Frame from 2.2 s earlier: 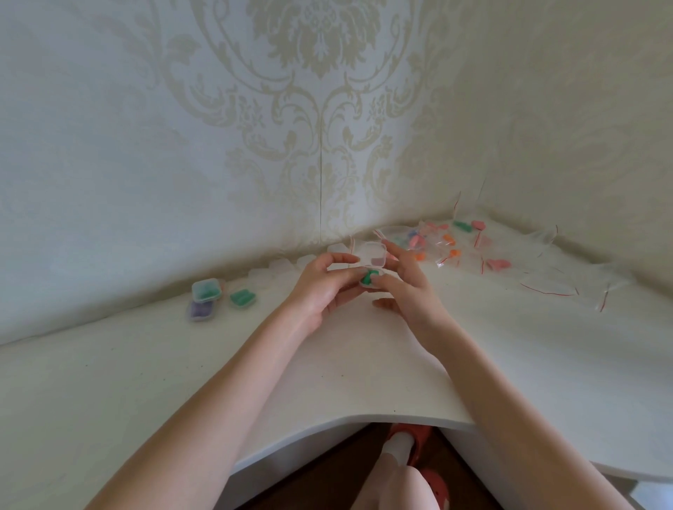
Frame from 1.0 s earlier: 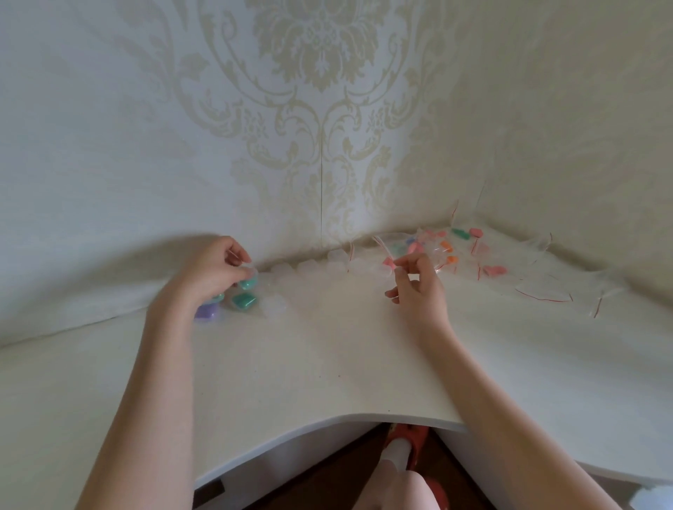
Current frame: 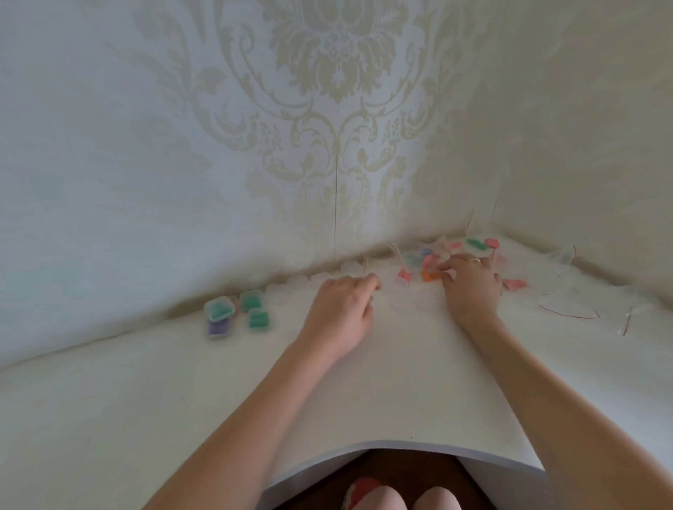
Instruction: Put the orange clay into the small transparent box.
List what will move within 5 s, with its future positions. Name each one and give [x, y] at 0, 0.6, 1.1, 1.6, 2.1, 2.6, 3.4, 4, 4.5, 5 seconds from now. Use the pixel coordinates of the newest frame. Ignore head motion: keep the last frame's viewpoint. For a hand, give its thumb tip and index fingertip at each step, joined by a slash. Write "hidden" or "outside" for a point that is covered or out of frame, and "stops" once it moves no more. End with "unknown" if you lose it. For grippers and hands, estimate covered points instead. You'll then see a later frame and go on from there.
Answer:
clear zip bag for orange clay: [426, 267] [373, 263] [373, 278] [360, 292] [369, 281] [383, 272] [373, 285] [375, 286] [377, 280] [379, 272]
orange clay piece: [426, 268] [369, 261] [370, 298] [345, 315] [350, 300] [358, 300] [371, 300] hidden hidden hidden
orange clay piece: [420, 257] [363, 253] [365, 271] [368, 270] [370, 269] hidden hidden hidden hidden hidden
left hand: [363, 300]/[375, 289] [365, 256]/[381, 263] [369, 277]/[371, 272] [364, 281]/[361, 265] [350, 262]/[347, 253] [393, 276]/[383, 277] [360, 266]/[363, 276] [369, 269]/[372, 292] [368, 279]/[362, 294] [369, 268]/[363, 282]
right hand: [448, 273]/[441, 267] [392, 274]/[386, 247] [388, 255]/[384, 251] [388, 274]/[378, 277] [395, 274]/[392, 277] [388, 271]/[386, 275] [393, 262]/[394, 271] [380, 275]/[384, 295] [392, 276]/[398, 288] [396, 287]/[369, 264]

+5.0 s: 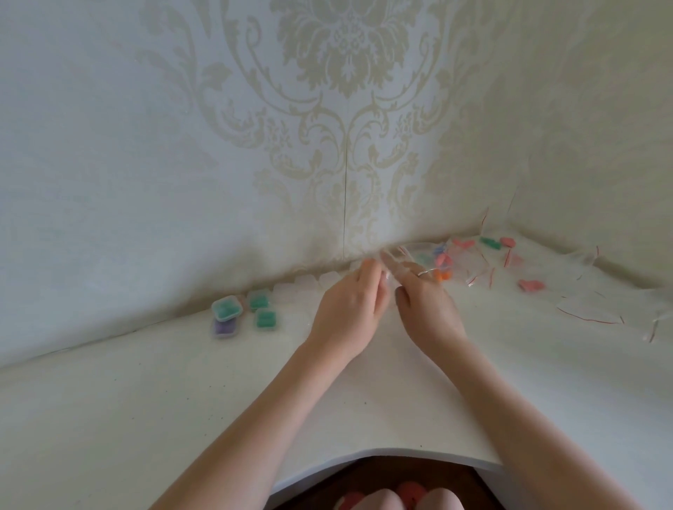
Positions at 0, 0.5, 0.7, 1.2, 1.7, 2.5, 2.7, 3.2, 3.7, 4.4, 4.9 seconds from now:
clear zip bag for orange clay: [389, 273] [391, 269] [386, 269] [382, 274] [371, 269] [354, 260] [364, 261] [578, 243] [540, 260] [499, 287] [499, 287]
orange clay piece: hidden [383, 269] [379, 274] [376, 284] [372, 283] [347, 301] hidden hidden hidden hidden [344, 280]
orange clay piece: hidden [389, 264] [387, 265] [386, 275] [379, 278] [349, 289] hidden hidden hidden hidden hidden
left hand: [379, 270]/[373, 284] [363, 259]/[360, 260] [371, 267]/[366, 266] [357, 275]/[358, 275] [346, 271]/[348, 269] [349, 276]/[359, 275] [356, 280]/[361, 279] [376, 288]/[369, 283] [366, 293]/[362, 297] [358, 292]/[353, 277] [373, 270]/[363, 263]
right hand: [407, 288]/[379, 264] [411, 279]/[387, 251] [395, 278]/[379, 278] [383, 285]/[390, 292] [384, 286]/[375, 280] [374, 282]/[366, 255] [376, 277]/[368, 245] [576, 251]/[576, 237] [497, 277]/[467, 263] [411, 275]/[407, 260] [379, 283]/[372, 258]

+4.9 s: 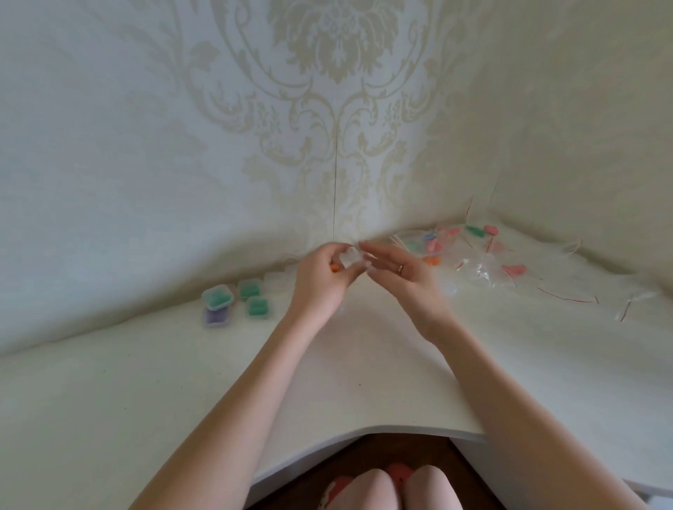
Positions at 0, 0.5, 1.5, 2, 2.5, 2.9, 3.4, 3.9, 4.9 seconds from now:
orange clay piece: [335, 267] hidden hidden hidden [347, 281] [381, 258] [376, 278] [358, 264] [356, 271]
orange clay piece: hidden hidden hidden hidden hidden hidden hidden [345, 275] [392, 252]
small transparent box for orange clay: [350, 257] [370, 266] [371, 256] [393, 273] [355, 251] [355, 254] [373, 259] [359, 261] [358, 268]
left hand: [365, 256]/[354, 250] [377, 272]/[373, 242] [369, 247]/[377, 262] [402, 288]/[406, 298] [350, 243]/[373, 255] [354, 249]/[370, 256] [370, 263]/[379, 283] [361, 265]/[373, 260] [362, 277]/[373, 263]
right hand: [370, 269]/[363, 245] [373, 262]/[362, 255] [374, 261]/[376, 252] [397, 255]/[385, 254] [357, 284]/[353, 273] [377, 264]/[382, 259] [377, 269]/[374, 270] [374, 262]/[380, 257] [392, 256]/[394, 247]

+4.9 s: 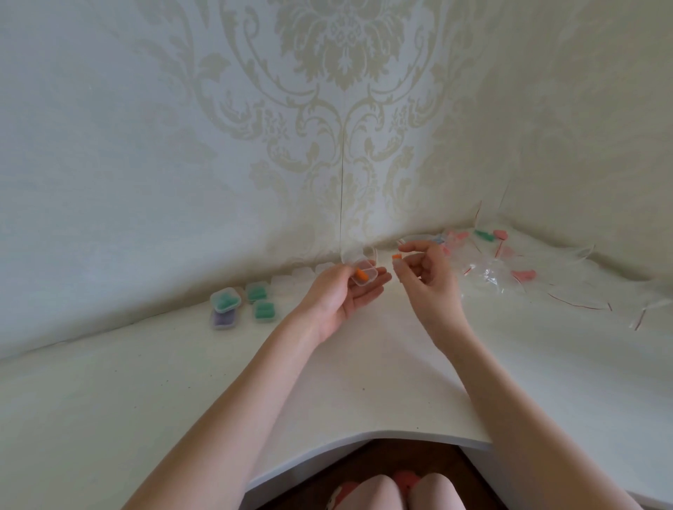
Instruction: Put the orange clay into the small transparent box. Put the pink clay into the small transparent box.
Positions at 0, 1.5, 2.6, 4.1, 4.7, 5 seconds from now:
clear zip bag for orange clay: [492, 276] [492, 276] [492, 276] [606, 237] [590, 253] [590, 253]
orange clay piece: [362, 276] [366, 284] [246, 292] [244, 304] stops
orange clay piece: [397, 257] [374, 281] [248, 286] [248, 299] stops
small transparent box for orange clay: [364, 272] [370, 281] [247, 288] [246, 300] stops
clear zip bag for pink clay: [424, 249] [424, 249] [424, 249] [424, 249] [427, 249] [413, 230]
pink clay pieces: [443, 251] [443, 251] [443, 251] [443, 251] [423, 249] [412, 249]
left hand: [368, 281]/[378, 267] [361, 254]/[386, 275] [245, 283]/[252, 273] [432, 297]/[439, 277] [400, 286]/[396, 272] [404, 240]/[405, 249]
right hand: [397, 261]/[399, 251] [384, 262]/[372, 259] [392, 273]/[386, 269] [562, 270]/[568, 248] [424, 255]/[417, 245] [431, 226]/[430, 210]

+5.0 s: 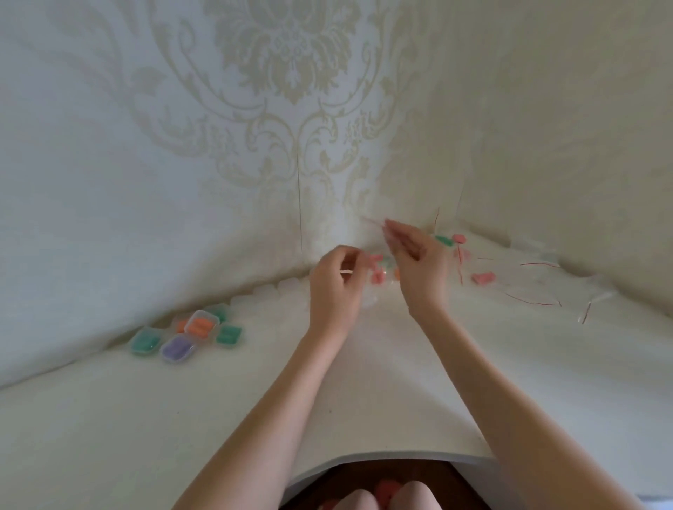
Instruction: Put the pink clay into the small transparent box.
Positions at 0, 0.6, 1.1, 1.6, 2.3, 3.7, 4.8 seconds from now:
clear zip bag for pink clay: [372, 242] [363, 264] [368, 265] [367, 267] [365, 271] [371, 269] [384, 258]
left hand: [364, 251]/[367, 261] [360, 263]/[364, 265] [372, 265]/[374, 269] [366, 266]/[372, 273] [364, 270]/[370, 275] [361, 273]/[362, 280] [358, 252]/[362, 256]
right hand: [390, 236]/[388, 220] [370, 274]/[370, 274] [383, 274]/[375, 271] [380, 274]/[371, 266] [370, 277]/[376, 285] [384, 273]/[387, 285] [386, 261]/[382, 235]

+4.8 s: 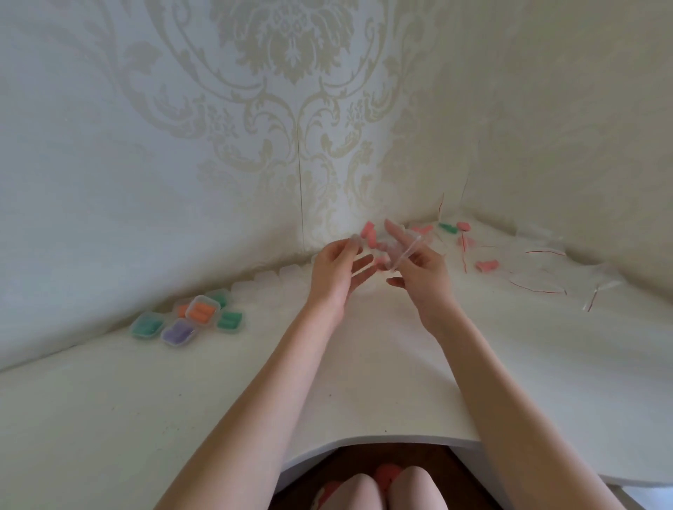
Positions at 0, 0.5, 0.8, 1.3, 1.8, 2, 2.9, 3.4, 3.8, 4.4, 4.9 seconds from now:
clear zip bag for pink clay: [386, 244] [386, 249] [381, 252] [378, 260] [376, 253] [381, 249] [353, 224] [375, 222] [389, 247] [499, 258] [471, 264]
pink clay pieces: [370, 236] [375, 244] [371, 248] [374, 258] [369, 258] [372, 253] [362, 256] hidden hidden hidden hidden
small empty transparent box: hidden hidden hidden hidden hidden hidden hidden [323, 259] [323, 259] [323, 259] [338, 253]
left hand: [359, 239]/[364, 243] [371, 251]/[372, 261] [363, 243]/[363, 250] [364, 260]/[369, 262] [359, 254]/[366, 258] [357, 249]/[361, 251] [334, 254]/[358, 247] [360, 256]/[359, 258] [378, 248]/[373, 260] [371, 265]/[366, 272] [333, 253]/[337, 257]
right hand: [388, 247]/[385, 221] [372, 245]/[363, 235] [373, 250]/[367, 236] [382, 263]/[363, 249] [374, 259]/[371, 261] [375, 246]/[377, 253] [361, 260]/[361, 256] [379, 252]/[378, 209] [405, 249]/[396, 234] [500, 260]/[501, 223] [360, 287]/[355, 262]

